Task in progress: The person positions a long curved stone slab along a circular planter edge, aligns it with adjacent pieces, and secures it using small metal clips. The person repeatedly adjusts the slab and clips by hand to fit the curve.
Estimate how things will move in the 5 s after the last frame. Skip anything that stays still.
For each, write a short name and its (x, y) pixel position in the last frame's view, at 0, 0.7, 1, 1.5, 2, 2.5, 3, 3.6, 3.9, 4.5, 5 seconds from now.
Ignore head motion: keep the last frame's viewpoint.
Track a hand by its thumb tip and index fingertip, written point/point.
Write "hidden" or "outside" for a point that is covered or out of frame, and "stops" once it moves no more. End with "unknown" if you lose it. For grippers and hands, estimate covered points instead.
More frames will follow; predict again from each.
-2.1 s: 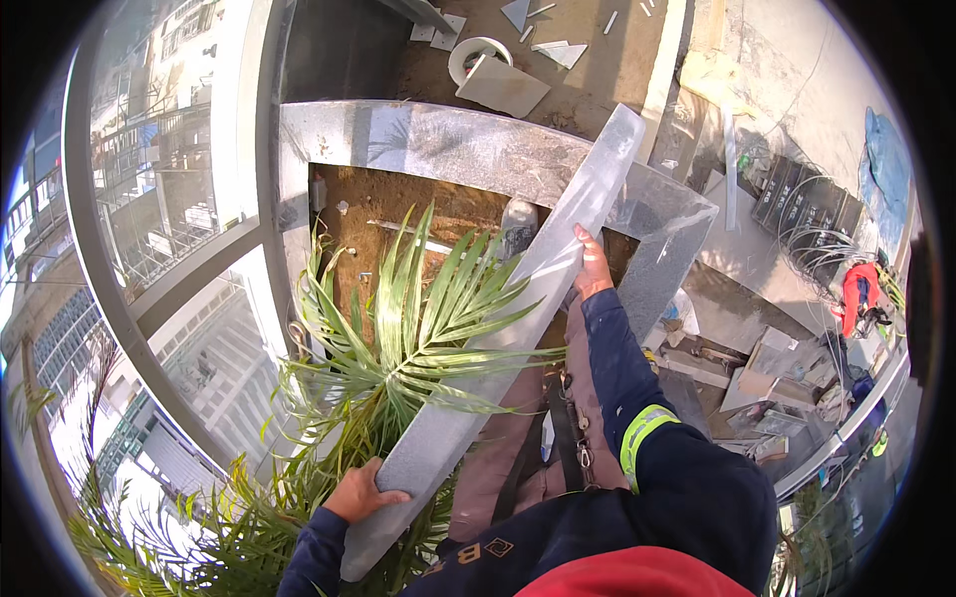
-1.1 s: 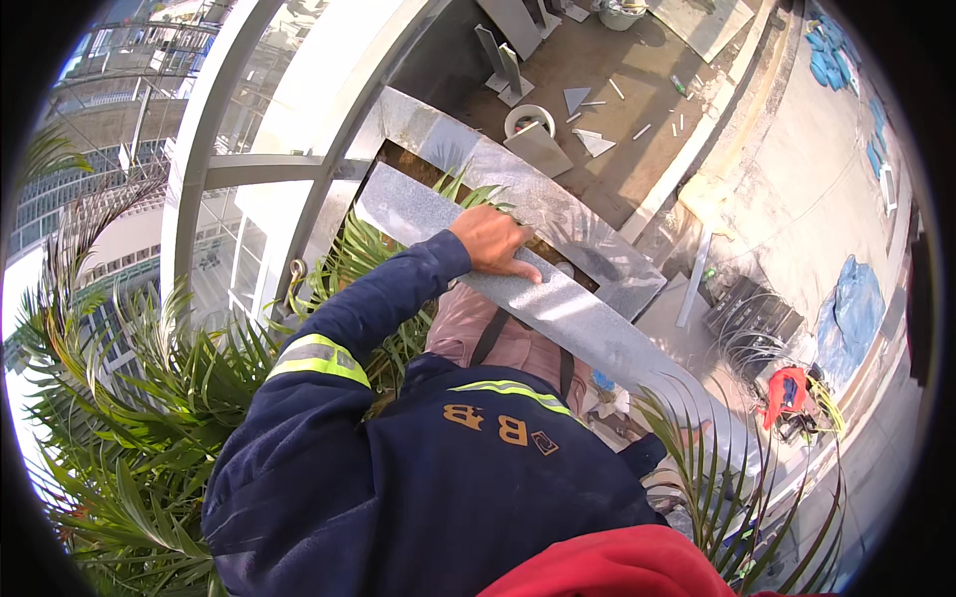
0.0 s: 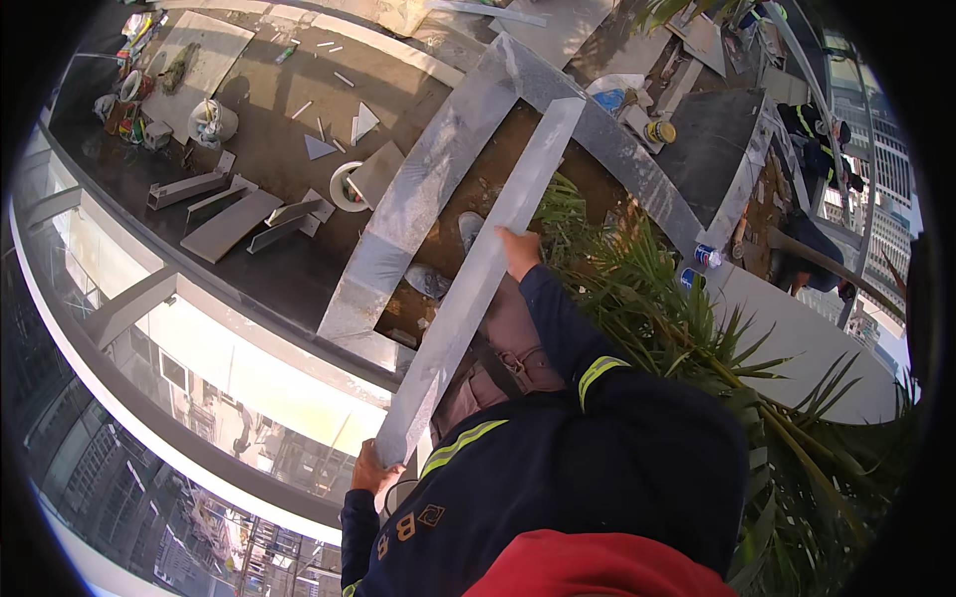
long gray stone slab: (485, 269) (462, 238) (463, 236) (455, 233) (445, 227) (433, 252) (427, 261) (431, 251) (444, 234) (449, 219) (434, 224)
left hand: (403, 466)/(374, 440) (409, 376)/(387, 348) (409, 365)/(395, 340) (406, 352)/(395, 328) (397, 338)/(386, 316) (400, 330)/(387, 312) (403, 324)/(391, 311) (393, 333)/(387, 317) (394, 335)/(387, 318) (390, 326)/(384, 318) (379, 323)/(369, 320)
right hand: (495, 229)/(496, 228) (466, 213)/(477, 215) (467, 210)/(477, 214) (464, 202)/(473, 205) (456, 197)/(464, 203) (443, 223)/(456, 222) (447, 218)/(453, 220) (441, 222)/(450, 220) (455, 212)/(451, 208) (466, 204)/(446, 208) (445, 210)/(446, 209)

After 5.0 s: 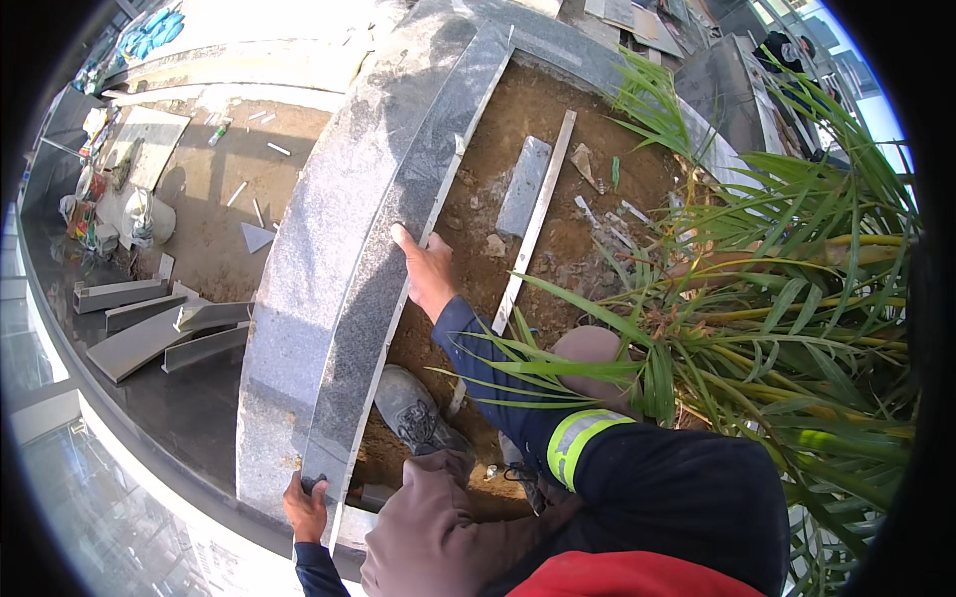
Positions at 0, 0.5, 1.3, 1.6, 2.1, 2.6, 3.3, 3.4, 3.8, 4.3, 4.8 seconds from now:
long gray stone slab: (385, 269) (381, 259) (380, 252) (371, 249) (374, 247) (367, 243) (377, 237) (378, 238) (378, 242) (406, 206) (426, 185)
left hand: (325, 482)/(308, 478) (316, 466)/(300, 457) (352, 466)/(302, 435) (343, 463)/(301, 433) (343, 464)/(301, 430) (341, 461)/(297, 429) (351, 306)/(324, 283) (354, 302)/(326, 282) (354, 300)/(327, 282) (368, 193)/(349, 175) (374, 146)/(355, 125)
right hand: (398, 227)/(402, 232) (388, 231)/(395, 234) (388, 229)/(395, 234) (385, 231)/(391, 233) (385, 229)/(391, 230) (380, 230)/(385, 232) (383, 231)/(389, 233) (384, 231)/(390, 233) (387, 231)/(395, 233) (420, 168)/(438, 134) (421, 69)/(442, 44)

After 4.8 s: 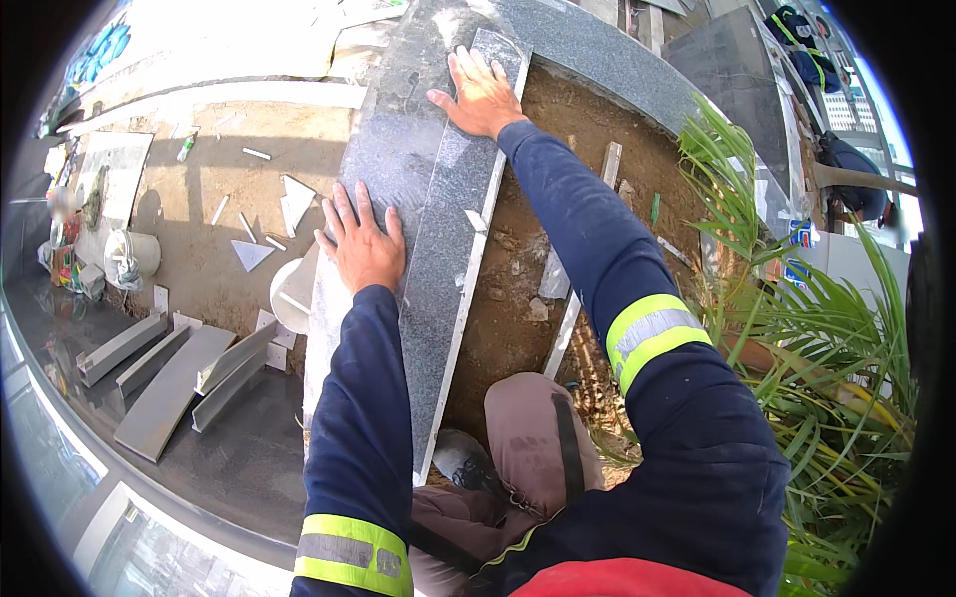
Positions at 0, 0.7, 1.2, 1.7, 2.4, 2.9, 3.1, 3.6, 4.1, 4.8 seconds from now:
long gray stone slab: (448, 231) (450, 213) (439, 258) stops
right hand: (430, 94)/(451, 53) (484, 29)/(480, 14) (507, 121)/(517, 110) (471, 226)/(480, 211) (477, 228)/(479, 221) (480, 228)/(485, 222) (482, 228)/(482, 222) (471, 233)/(482, 223) (470, 223)/(476, 211) (552, 46)/(564, 30)

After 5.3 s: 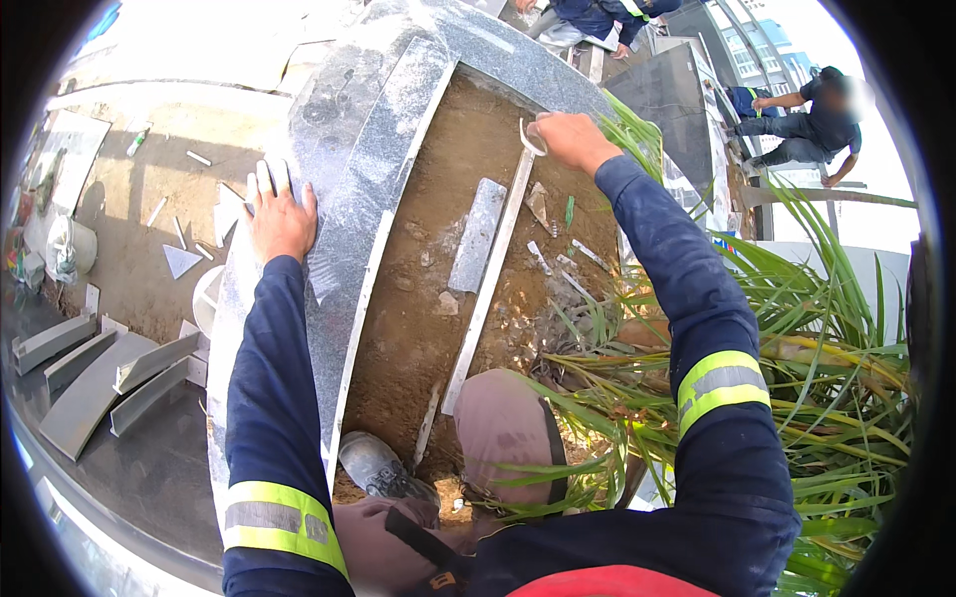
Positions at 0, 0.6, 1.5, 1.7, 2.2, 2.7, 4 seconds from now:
white tape backing strip: (530, 140) (447, 56) (496, 120) (541, 175) (505, 366) (574, 363) (571, 351)
right hand: (542, 114)/(532, 110) (443, 56)/(449, 47) (505, 117)/(505, 98) (553, 170)/(555, 147) (523, 339)/(520, 326) (585, 350)/(588, 338) (586, 344)/(588, 327)

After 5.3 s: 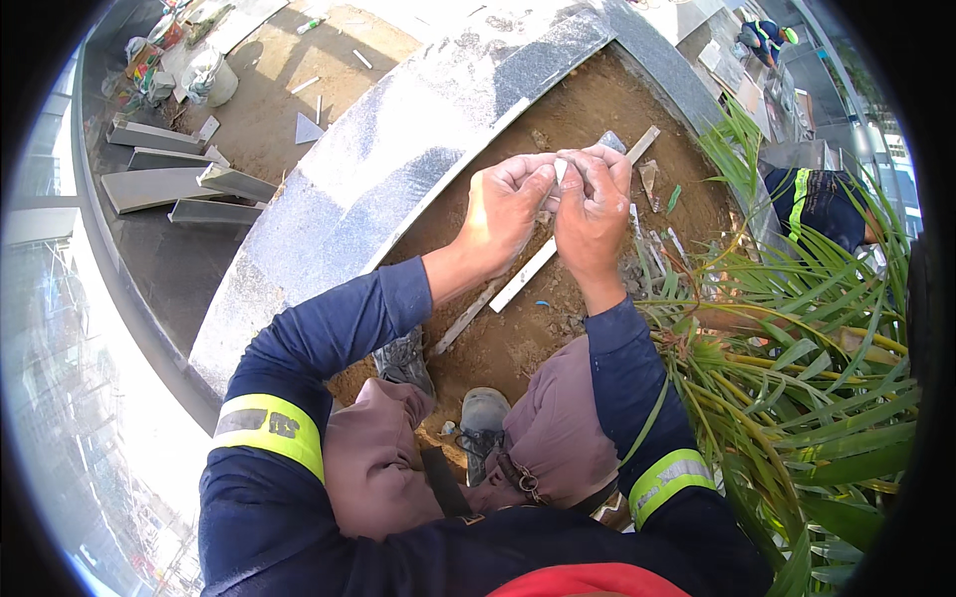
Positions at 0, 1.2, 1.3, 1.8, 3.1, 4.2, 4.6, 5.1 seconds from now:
white tape backing strip: (560, 172) (250, 216) hidden hidden hidden hidden hidden hidden
left hand: (550, 168)/(565, 165) (227, 160)/(224, 162) (289, 145)/(287, 143) (216, 389)/(215, 382) (291, 366)/(288, 368) (318, 347)/(313, 336) (318, 356)/(317, 344) (317, 343)/(311, 336)
right hand: (567, 166)/(567, 155) (563, 177)/(563, 168) (553, 174)/(554, 166) (582, 175)/(581, 163) (563, 193)/(565, 177) (550, 200)/(556, 184) stops

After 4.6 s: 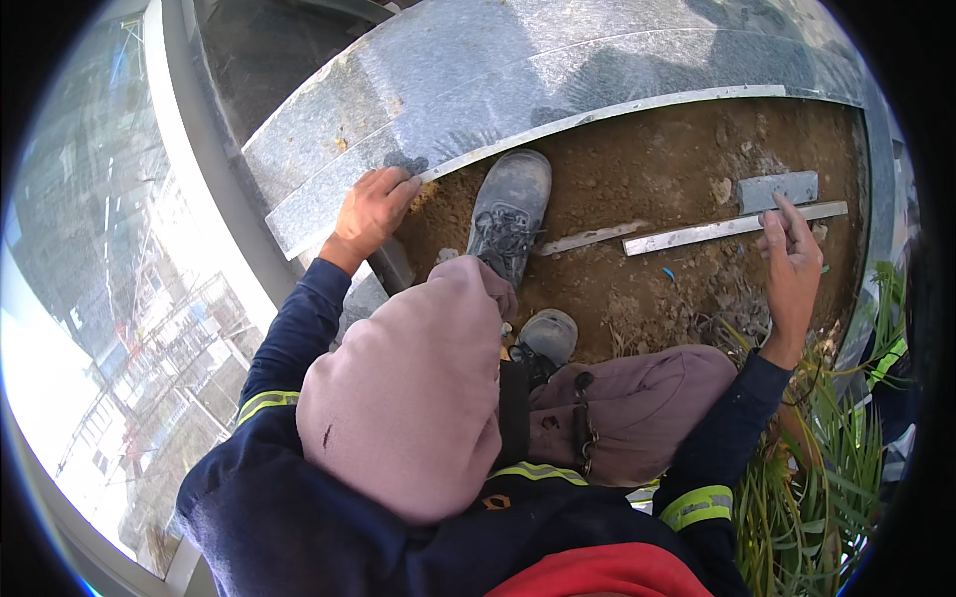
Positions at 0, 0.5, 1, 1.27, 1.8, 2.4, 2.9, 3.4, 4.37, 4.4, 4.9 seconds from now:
white tape backing strip: hidden hidden hidden (454, 173) (449, 173) (457, 178) (500, 115) (641, 7) (647, 119) (651, 117) (768, 93)
left hand: (413, 196)/(418, 183) (417, 180)/(414, 170) outside (437, 170)/(446, 155) (437, 170)/(438, 157) (453, 164)/(463, 147) (472, 102)/(500, 89) (566, 16)/outside (624, 84)/(650, 79) (632, 79)/(657, 76) (754, 54)/(758, 44)

